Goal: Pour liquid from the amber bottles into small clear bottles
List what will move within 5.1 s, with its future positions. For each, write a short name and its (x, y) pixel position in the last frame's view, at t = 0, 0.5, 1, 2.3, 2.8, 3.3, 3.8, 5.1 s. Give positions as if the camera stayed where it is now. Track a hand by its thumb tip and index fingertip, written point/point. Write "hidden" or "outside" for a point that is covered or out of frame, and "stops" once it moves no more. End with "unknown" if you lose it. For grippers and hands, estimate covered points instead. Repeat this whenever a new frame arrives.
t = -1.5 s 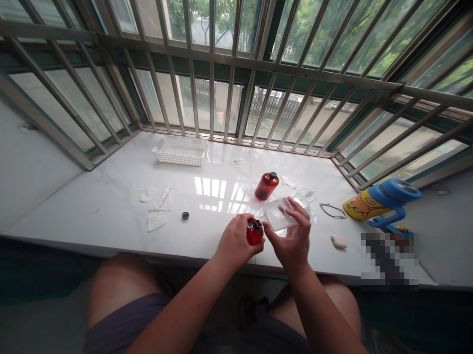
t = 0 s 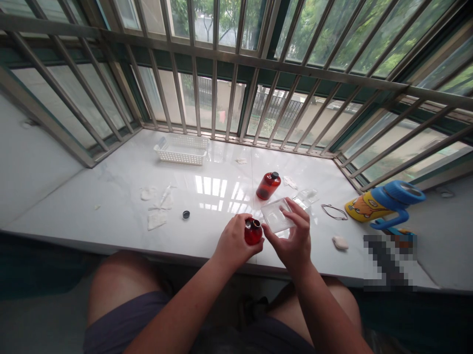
clear plastic container: (277, 216) (273, 216) (270, 216) (273, 210) (271, 209) (269, 208) (269, 209) (266, 211)

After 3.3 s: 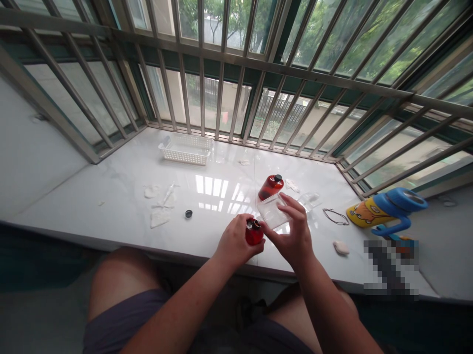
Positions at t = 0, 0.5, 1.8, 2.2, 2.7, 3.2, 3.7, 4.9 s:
open amber bottle: (254, 232) (254, 233) (254, 233) (254, 232) (252, 233) (228, 216) (214, 178) (209, 181)
clear plastic container: (273, 210) (273, 211) (269, 213) (269, 213) (276, 217) (295, 235) (302, 235) (303, 247)
left hand: (260, 242)/(253, 220) (260, 241)/(253, 219) (260, 241)/(253, 220) (260, 241)/(253, 220) (260, 242)/(251, 220) (241, 216)/(228, 201) (228, 176)/(215, 163) (171, 319)/(179, 285)
right hand: (264, 223)/(279, 208) (265, 223)/(279, 208) (265, 224)/(272, 213) (266, 224)/(273, 213) (266, 225)/(284, 210) (304, 232)/(303, 230) (312, 235)/(308, 230) (316, 242)/(314, 234)

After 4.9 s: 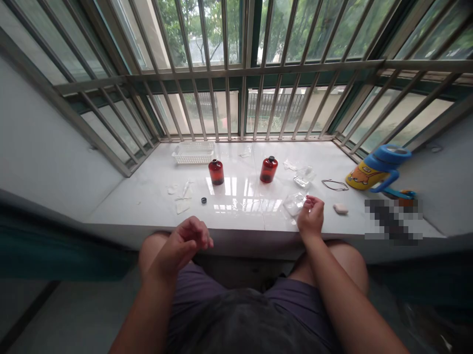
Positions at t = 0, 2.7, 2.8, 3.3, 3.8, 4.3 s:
clear plastic container: (295, 205) (310, 202) stops
crumpled white tissue: (290, 165) hidden hidden (265, 199) (264, 198) (256, 225)
left hand: (200, 241)/(203, 233) (185, 205)/(193, 206) (185, 205)/(193, 207) (187, 205)/(194, 206) (194, 205)/(198, 206) (194, 205)/(198, 206)

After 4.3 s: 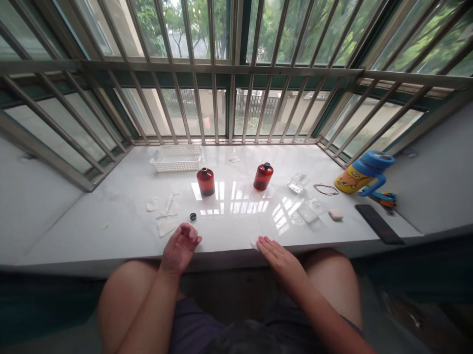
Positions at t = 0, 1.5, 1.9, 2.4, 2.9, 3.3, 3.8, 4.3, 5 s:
crumpled white tissue: (256, 243) (282, 218) (253, 213) (232, 250) (267, 199) (210, 250) (257, 206) (219, 263) (246, 202)
right hand: (271, 258)/(253, 245) (287, 224)/(283, 217) (260, 220)/(254, 213) (244, 250)/(234, 243) (273, 200)/(270, 196) (225, 255)/(212, 249) (264, 212)/(259, 206) (236, 270)/(219, 261) (251, 205)/(247, 201)

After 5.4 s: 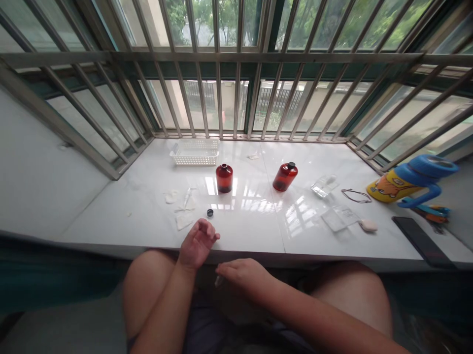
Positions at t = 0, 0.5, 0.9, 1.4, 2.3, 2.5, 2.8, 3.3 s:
crumpled white tissue: (219, 279) (258, 191) (215, 253) (310, 213) (327, 223) (305, 234) (234, 289) (261, 274)
left hand: (200, 225)/(205, 226) (200, 225)/(205, 227) (193, 226)/(199, 225) (195, 226)/(202, 225) (197, 226)/(204, 224) (197, 226)/(204, 225) (198, 227)/(204, 225) (197, 227)/(194, 222)
right hand: (227, 276)/(213, 271) (262, 192)/(257, 190) (227, 263)/(214, 255) (315, 220)/(310, 212) (332, 236)/(326, 226) (313, 243)/(306, 232) (245, 286)/(231, 274) (268, 274)/(259, 270)

